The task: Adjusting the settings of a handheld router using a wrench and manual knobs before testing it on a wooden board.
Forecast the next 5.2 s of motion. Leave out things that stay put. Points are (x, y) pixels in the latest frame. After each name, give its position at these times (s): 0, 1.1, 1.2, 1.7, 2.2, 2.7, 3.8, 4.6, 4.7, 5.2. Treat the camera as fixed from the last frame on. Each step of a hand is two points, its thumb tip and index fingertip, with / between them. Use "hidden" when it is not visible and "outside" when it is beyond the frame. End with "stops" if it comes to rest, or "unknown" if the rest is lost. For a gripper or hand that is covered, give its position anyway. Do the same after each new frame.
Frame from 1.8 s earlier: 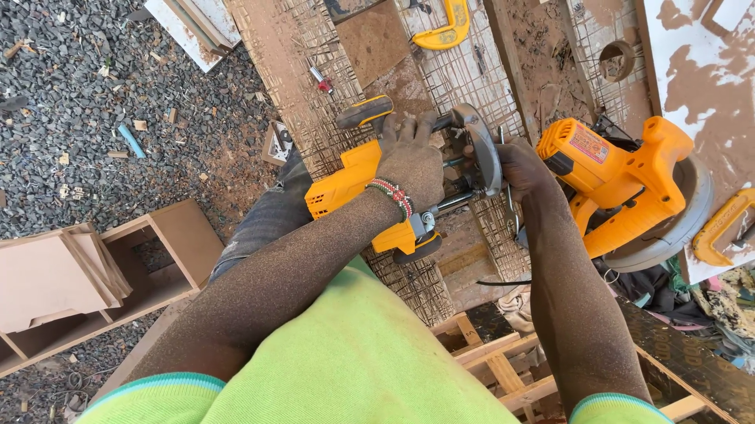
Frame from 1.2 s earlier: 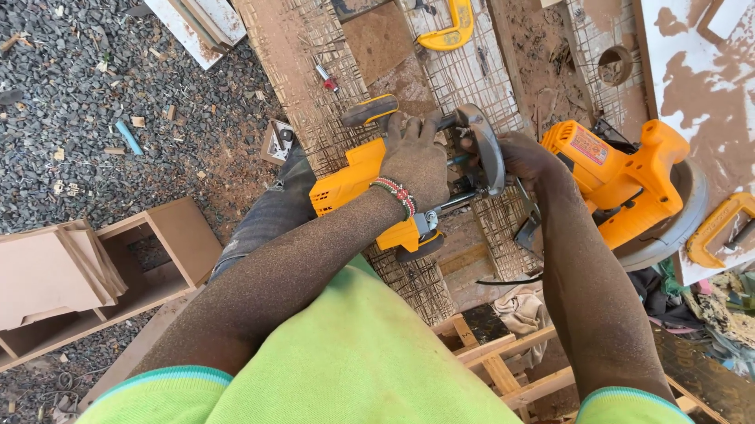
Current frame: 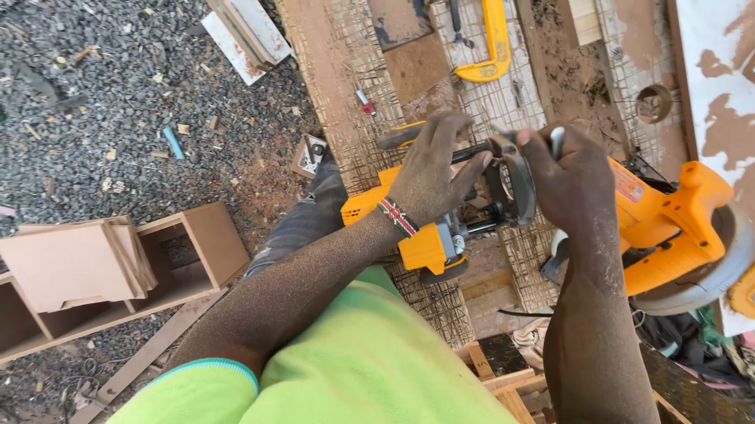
steel open-ended wrench: (557, 144) (528, 265) (537, 268) (582, 246) (570, 211) (569, 219) (504, 177) (496, 173) hidden hidden
red router bit: (366, 104) (366, 104) (366, 104) (396, 89) (554, 153) (553, 161) (472, 188) (477, 189) (480, 189) (462, 191)
left hand: (487, 155)/(470, 126) (342, 72)/(361, 42) (356, 109)/(383, 99) (400, 93)/(407, 84) (544, 158)/(539, 149) (541, 171)/(548, 160) (462, 204)/(464, 182) (459, 204)/(457, 189) (460, 205)/(457, 189) (462, 202)/(449, 200)
right hand: (526, 132)/(547, 168) (501, 213)/(494, 227) (512, 213)/(502, 225) (575, 188)/(558, 200) (568, 141)/(550, 174) (557, 158)/(552, 178) (497, 177)/(491, 184) (492, 186)/(488, 194) (493, 185)/(490, 195) (472, 194)/(483, 203)

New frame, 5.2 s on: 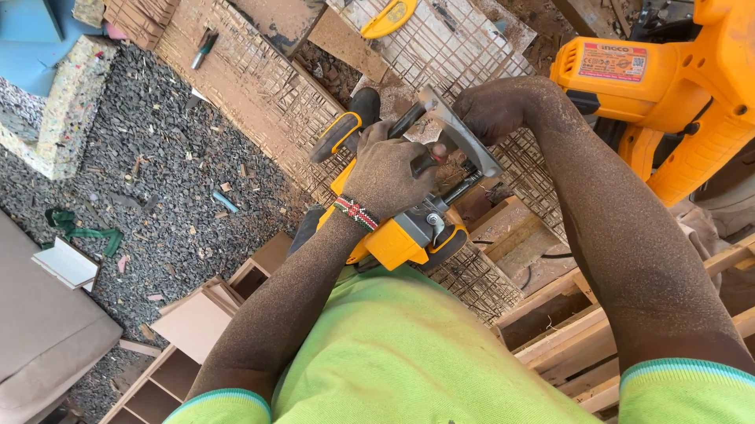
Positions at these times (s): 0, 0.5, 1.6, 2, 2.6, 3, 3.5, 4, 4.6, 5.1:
steel open-ended wrench: hidden hidden hidden hidden (486, 110) (545, 182) (480, 259) (473, 278) (476, 264) (473, 253)
left hand: (430, 169)/(421, 171) (436, 171)/(430, 158) (435, 171)/(430, 154) (437, 172)/(428, 148) (437, 162)/(432, 138) (414, 184)/(392, 118) (415, 184)/(394, 125) (422, 185)/(393, 126) stops
right hand: (452, 147)/(473, 149) (449, 147)/(475, 151) (452, 143)/(463, 154) (449, 139)/(460, 151) (458, 120)/(450, 122) (505, 175)/(477, 172) (434, 190)/(416, 180) (436, 227)/(424, 179) (437, 202)/(416, 175) (433, 191)/(421, 169)

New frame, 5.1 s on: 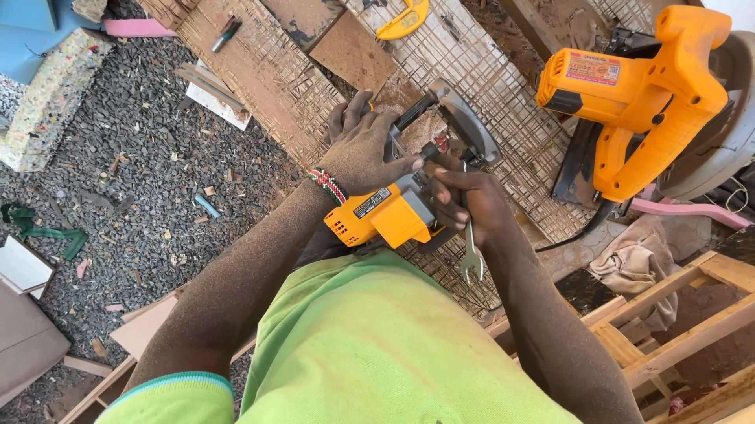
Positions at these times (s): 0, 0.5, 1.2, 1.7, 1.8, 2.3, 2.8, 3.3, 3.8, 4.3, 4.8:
steel open-ended wrench: (468, 232) (472, 256) (469, 250) (468, 229) (465, 234) (468, 236) (471, 243) (466, 159) (445, 144) (428, 132) (415, 123)
left hand: (429, 164)/(401, 113) (421, 164)/(395, 117) (424, 165)/(396, 117) (422, 164)/(396, 117) (422, 165)/(396, 116) (423, 165)/(396, 117) (422, 164)/(395, 116) (429, 162)/(403, 110) (422, 163)/(400, 114) (424, 161)/(398, 123) (429, 165)/(394, 141)
right hand: (436, 171)/(422, 156) (437, 199)/(425, 162) (435, 195)/(425, 160) (434, 176)/(423, 159) (431, 178)/(420, 155) (434, 179)/(431, 156) (433, 198)/(429, 160) (515, 99)/(481, 162) (475, 161)/(466, 197) (432, 151)/(432, 173) (347, 71)/(395, 77)

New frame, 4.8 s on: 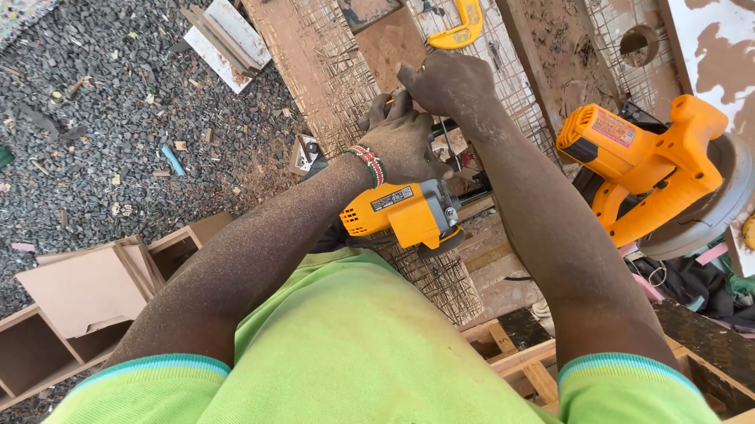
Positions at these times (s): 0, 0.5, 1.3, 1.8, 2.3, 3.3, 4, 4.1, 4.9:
steel open-ended wrench: (445, 132) (469, 41) (480, 180) (466, 174) (447, 136) (471, 183) (450, 139) (449, 134) (481, 185)
left hand: (454, 175)/(422, 144) (450, 167)/(444, 113) (454, 167)/(435, 107) (454, 168)/(432, 128) (454, 174)/(425, 141) (451, 168)/(440, 112) (457, 173)/(440, 115) (456, 171)/(429, 136) (453, 168)/(427, 135)
right hand: (398, 64)/(437, 85) (457, 33)/(460, 42) (491, 198)/(490, 188) (465, 191)/(462, 182) (450, 118)/(442, 106) (483, 207)/(479, 196) (436, 92)/(440, 89) (447, 104)/(447, 92) (496, 204)/(494, 189)

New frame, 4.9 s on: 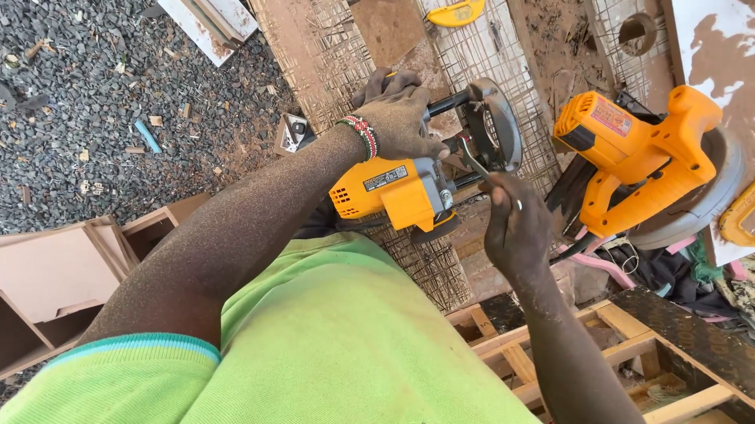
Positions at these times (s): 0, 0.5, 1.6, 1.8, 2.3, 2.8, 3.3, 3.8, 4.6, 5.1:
steel open-ended wrench: (481, 171) (471, 174) (441, 125) (448, 136) (481, 150) (480, 172) (478, 168) (473, 170) (423, 81) (444, 137)
left hand: (452, 152)/(424, 117) (450, 153)/(423, 115) (452, 154)/(438, 112) (456, 155)/(445, 127) (452, 157)/(426, 114) (454, 159)/(426, 115) (454, 155)/(422, 117) (448, 154)/(420, 123) (445, 161)/(437, 123) (461, 160)/(449, 102)
right hand: (496, 191)/(493, 175) (478, 196)/(475, 185) (420, 93)/(425, 88) (419, 96)/(427, 90) (501, 160)/(486, 150) (503, 190)/(487, 173) (469, 167)/(468, 165) (472, 175)/(472, 169) (431, 89)/(439, 87) (415, 101)/(418, 74)

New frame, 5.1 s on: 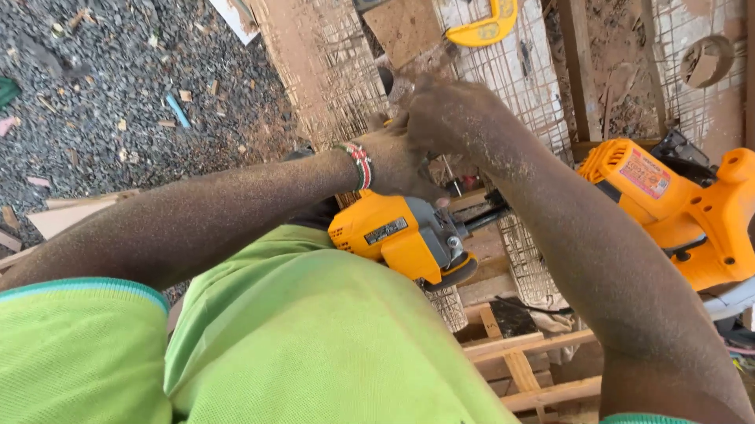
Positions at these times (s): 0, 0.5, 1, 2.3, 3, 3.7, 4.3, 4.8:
steel open-ended wrench: (449, 171) (451, 170) (469, 122) (475, 224) (437, 166) (413, 111) (404, 110) (455, 173)
left hand: (457, 210)/(458, 136) (451, 206)/(452, 144) (449, 209)/(414, 168) (451, 210)/(434, 135) (435, 191)/(422, 156) (414, 179)/(408, 160) (436, 196)/(448, 149) (445, 190)/(447, 161)
right hand: (420, 131)/(429, 99) (414, 137)/(426, 103) (448, 130)/(458, 137) (459, 221)/(468, 208) (437, 169)/(448, 157) (423, 135)/(430, 110) (407, 142)/(422, 109) (429, 146)/(417, 120)

